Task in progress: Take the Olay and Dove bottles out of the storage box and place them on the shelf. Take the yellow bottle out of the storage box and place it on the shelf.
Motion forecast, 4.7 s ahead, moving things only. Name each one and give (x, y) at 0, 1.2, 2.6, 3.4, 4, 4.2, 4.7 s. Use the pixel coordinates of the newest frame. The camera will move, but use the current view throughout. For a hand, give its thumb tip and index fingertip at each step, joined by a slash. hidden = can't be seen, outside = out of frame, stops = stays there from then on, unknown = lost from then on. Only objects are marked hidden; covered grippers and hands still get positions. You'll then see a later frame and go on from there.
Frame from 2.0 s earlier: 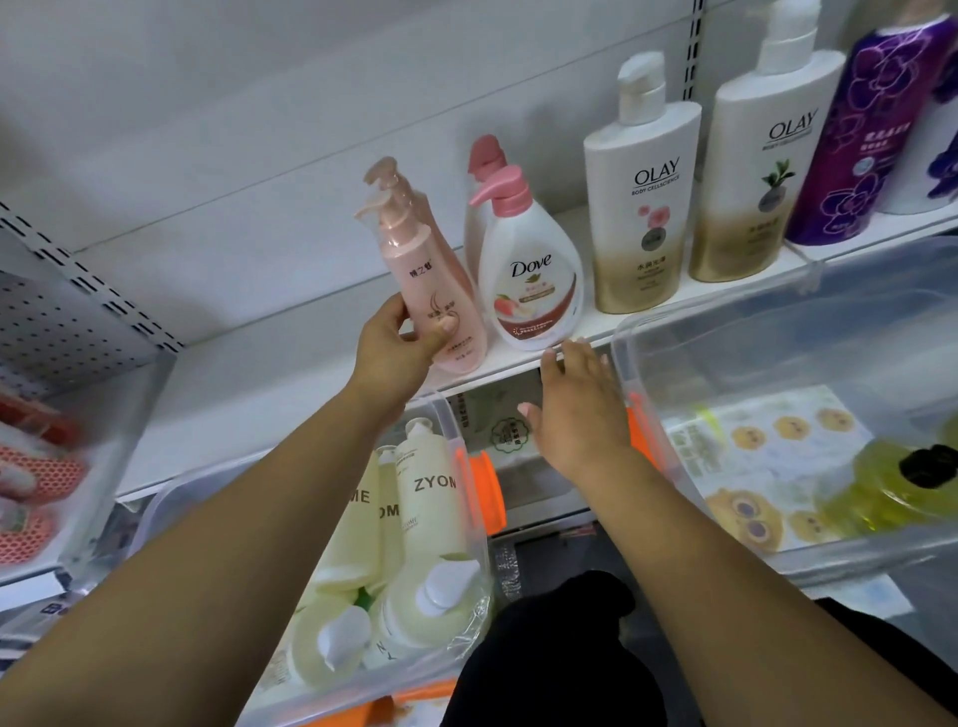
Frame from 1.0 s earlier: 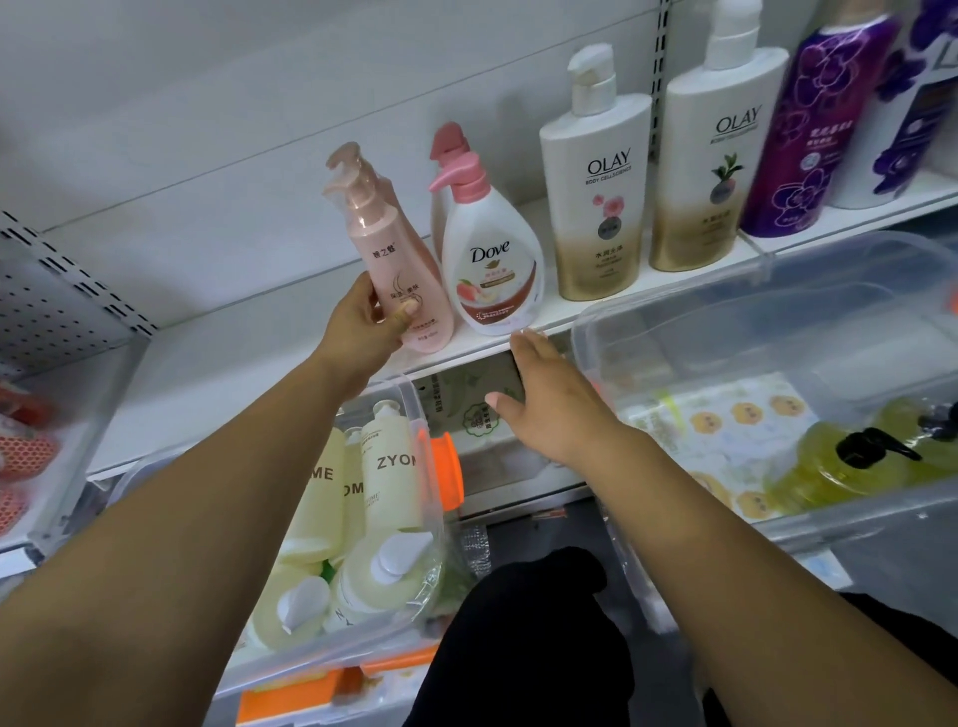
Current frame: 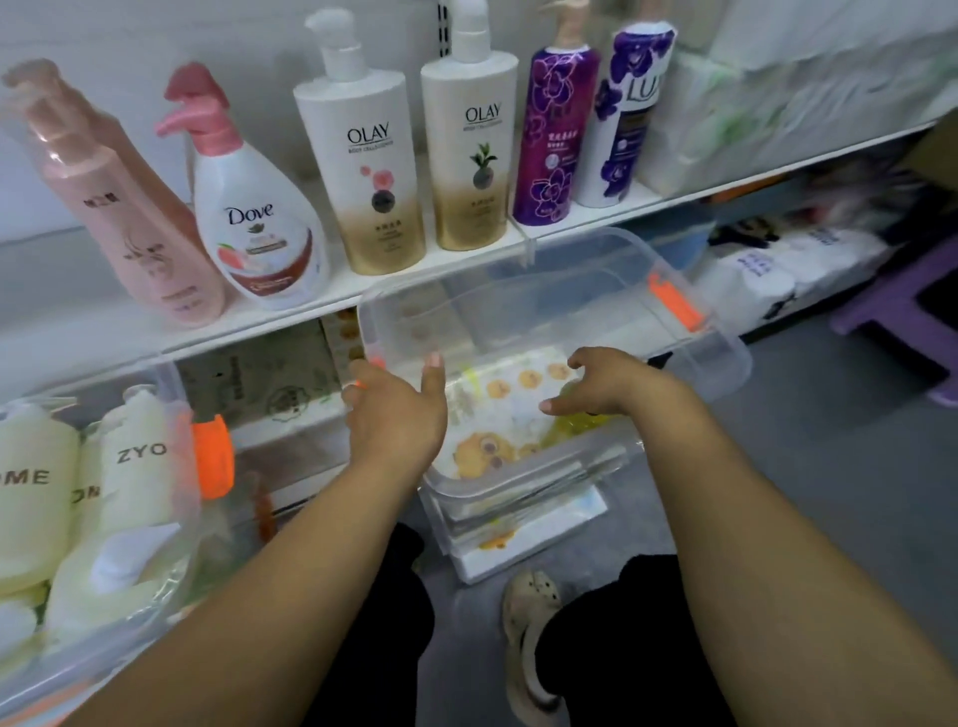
yellow bottle with black pump: (576, 424) (457, 397) outside (48, 273) (66, 263) stops
left hand: (431, 351)/(363, 366) (425, 365)/(387, 288) outside outside outside outside (58, 480)/(46, 476)
right hand: (542, 403)/(573, 359) (497, 332)/(504, 350) outside (25, 322)/(90, 280) (33, 314)/(112, 278) outside/(81, 317) (178, 392)/(191, 385)

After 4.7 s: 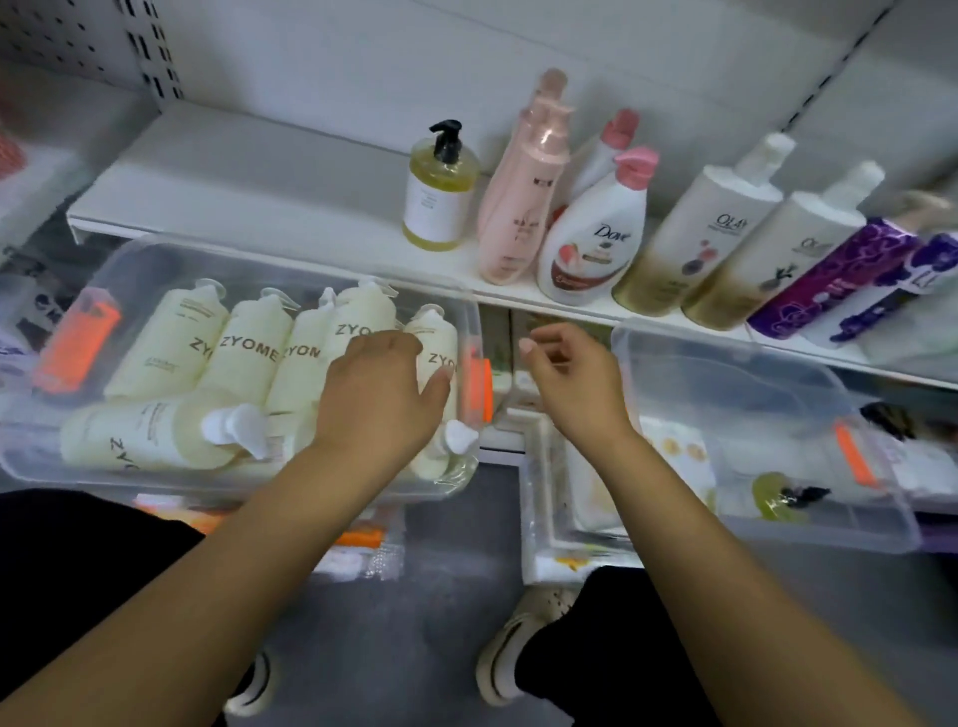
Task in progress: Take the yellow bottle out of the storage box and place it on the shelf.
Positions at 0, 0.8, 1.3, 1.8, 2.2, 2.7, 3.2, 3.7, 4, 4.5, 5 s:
yellow bottle with black pump: (783, 496) (783, 496) (782, 504) (768, 499) (746, 428) (653, 457) (431, 440) (360, 239) (356, 219) (397, 224) (382, 246)
left hand: (444, 366)/(415, 353) (692, 451)/(638, 406) (677, 451)/(639, 411) (675, 456)/(637, 416) (683, 444)/(659, 420) (631, 473)/(577, 393) (381, 460)/(411, 424) (273, 233)/(383, 260) (327, 235)/(335, 251) (381, 268)/(345, 224) (320, 243)/(355, 263)
right hand: (526, 343)/(528, 340) (779, 483)/(831, 473) (763, 503)/(798, 501) (737, 504)/(769, 475) (765, 407)/(776, 414) (695, 428)/(709, 383) (485, 420)/(527, 286) (313, 199)/(411, 128) (359, 182)/(427, 146) (417, 184)/(469, 173) (389, 225)/(431, 195)

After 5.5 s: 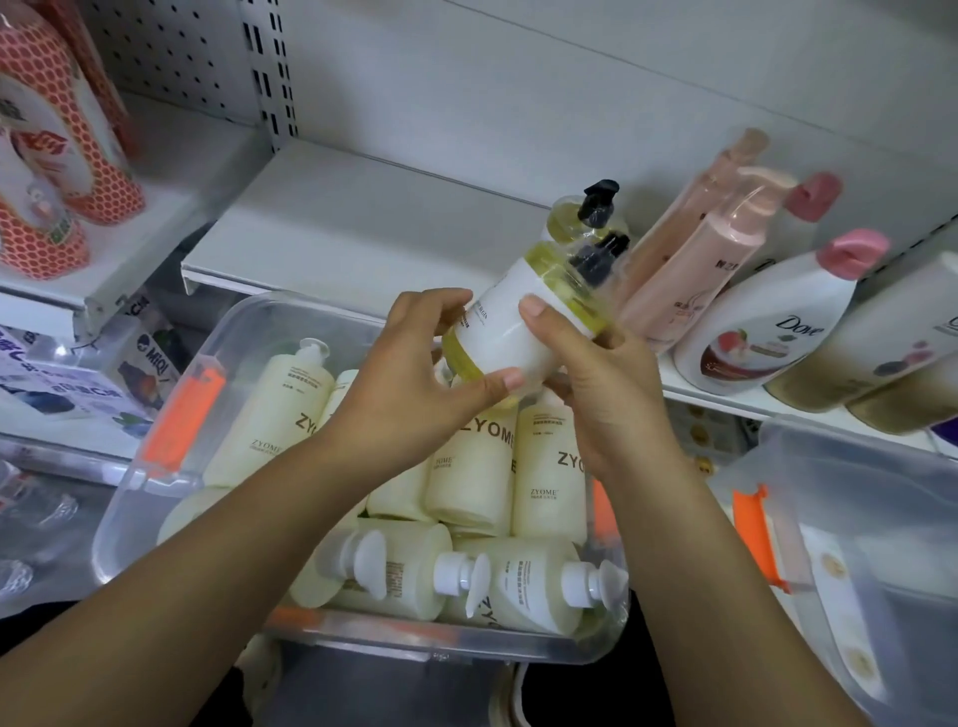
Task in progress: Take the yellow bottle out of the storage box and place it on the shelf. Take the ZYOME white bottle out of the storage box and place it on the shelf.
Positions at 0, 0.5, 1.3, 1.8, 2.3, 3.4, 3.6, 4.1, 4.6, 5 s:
yellow bottle with black pump: (527, 318) (575, 295) (576, 283) (576, 281) (567, 287) stops
white ZYOME pump bottle: (473, 465) (473, 465) (473, 465) (473, 465) (473, 465) (458, 242) (457, 247) (458, 247) (495, 189) (509, 159)
left hand: (518, 371)/(472, 292) (489, 375)/(463, 348) (483, 381)/(463, 365) (472, 378)/(455, 354) (361, 336)/(354, 333) (374, 322)/(362, 323) (382, 317)/(370, 316) (429, 330)/(408, 317) (435, 300)/(417, 315) (428, 291)/(414, 286)
right hand: (525, 308)/(539, 298) (546, 302)/(600, 263) (554, 286)/(624, 241) (554, 295)/(633, 244) (570, 337)/(592, 333) (403, 202)/(478, 202) (397, 215)/(471, 212) (455, 256)/(477, 181) (492, 189)/(516, 131) (502, 157)/(539, 78)

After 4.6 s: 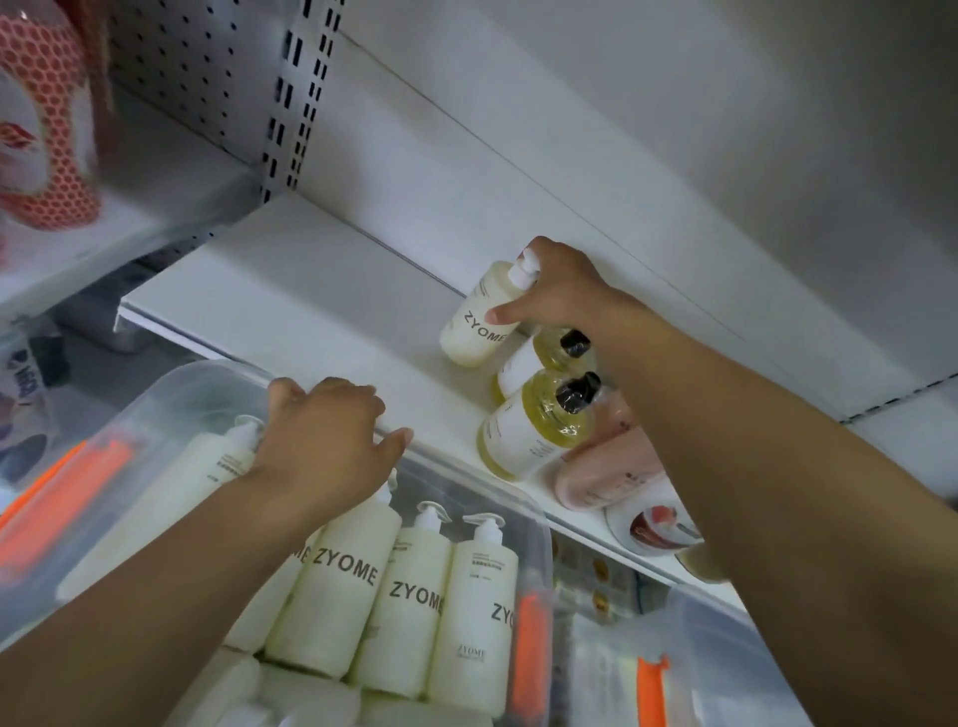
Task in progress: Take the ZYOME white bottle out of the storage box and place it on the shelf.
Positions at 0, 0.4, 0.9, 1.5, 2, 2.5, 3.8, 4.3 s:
white ZYOME pump bottle: (486, 313) (501, 284) (504, 283) (521, 275) stops
white ZYOME pump bottle: (476, 618) (476, 618) (476, 618) (476, 618) (476, 618) (475, 619) (461, 582) (438, 454)
left hand: (410, 416)/(382, 420) (405, 405)/(387, 388) (405, 415)/(388, 392) (416, 452)/(398, 422) (399, 563)/(383, 497) (395, 555)/(382, 489) (480, 530)/(475, 528) (451, 417)/(432, 402)
right hand: (487, 317)/(519, 271) (497, 283)/(545, 229) (510, 286)/(545, 233) (487, 382)/(511, 329) (448, 609)/(482, 534) (448, 592)/(487, 529) (438, 579)/(461, 512) (463, 508)/(487, 454)

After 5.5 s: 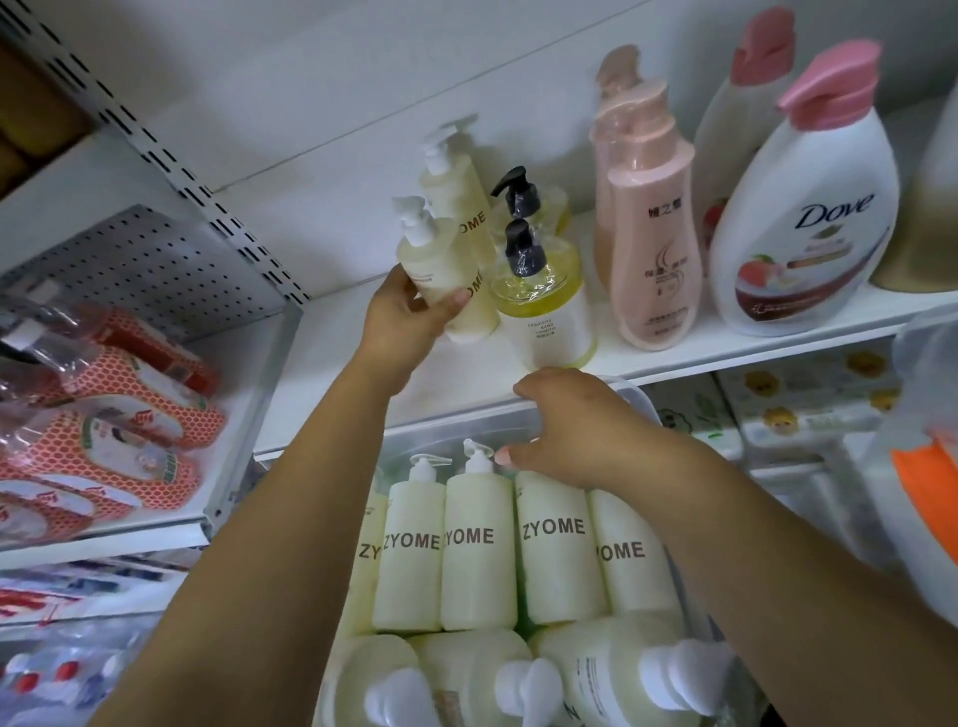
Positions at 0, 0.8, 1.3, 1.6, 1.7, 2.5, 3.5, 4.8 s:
white ZYOME pump bottle: (446, 276) (443, 243) (451, 244) (434, 231) stops
white ZYOME pump bottle: (479, 546) (479, 546) (479, 546) (479, 546) (479, 546) (473, 542) (449, 516) (421, 324)
left hand: (469, 294)/(439, 266) (465, 263)/(440, 238) (465, 275)/(449, 251) (450, 313)/(423, 301) (437, 347)/(424, 334) (415, 528)/(398, 484) (429, 520)/(435, 473) (458, 368)/(422, 316)
right hand: (492, 450)/(520, 399) (493, 451)/(508, 393) (493, 443)/(501, 379) (501, 406)/(507, 374) (491, 400)/(499, 374) (433, 523)/(485, 502) (450, 500)/(470, 443) (507, 425)/(531, 380)

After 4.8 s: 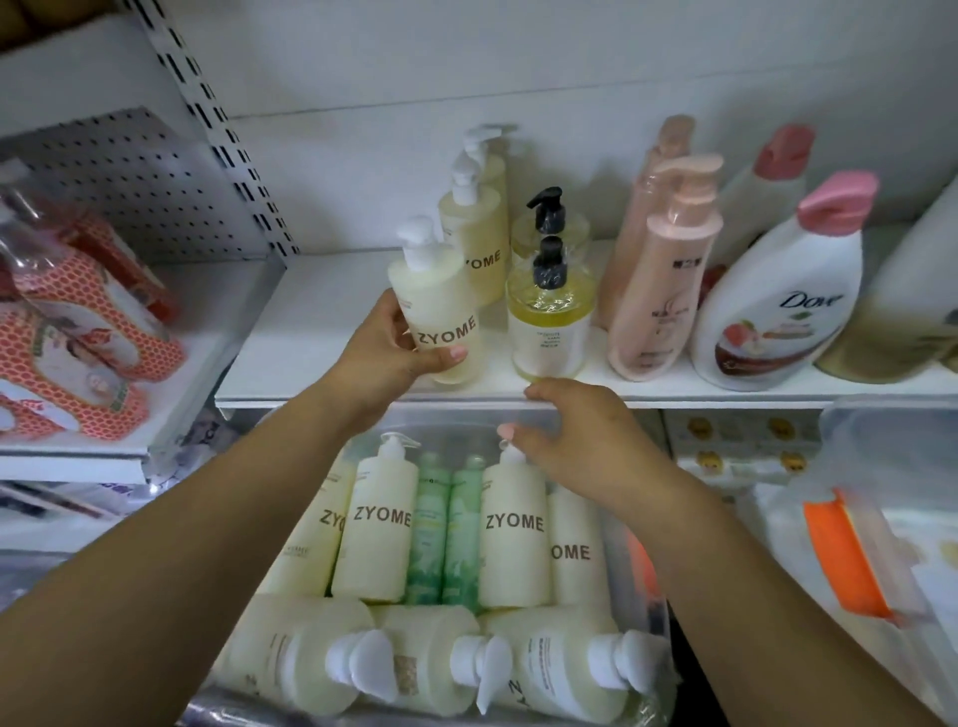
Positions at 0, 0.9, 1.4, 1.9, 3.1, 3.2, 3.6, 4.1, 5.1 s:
white ZYOME pump bottle: (437, 309) (471, 281) (472, 277) (461, 274) stops
white ZYOME pump bottle: (513, 528) (513, 528) (513, 528) (513, 528) (494, 508) (481, 487) (444, 404) (404, 352) (473, 324)
left hand: (463, 358)/(433, 301) (485, 322)/(461, 285) (480, 324)/(454, 303) (408, 474)/(383, 459) (430, 467)/(404, 439) (448, 506)/(431, 463) (467, 462)/(443, 396) (438, 406)/(420, 361) (485, 376)/(457, 326)
right hand: (502, 421)/(525, 384) (506, 448)/(520, 386) (506, 419)/(525, 370) (501, 463)/(562, 471) (443, 467)/(480, 455) (431, 440)/(484, 410) (418, 373)/(465, 351) (491, 423)/(496, 392) (504, 422)/(502, 386)

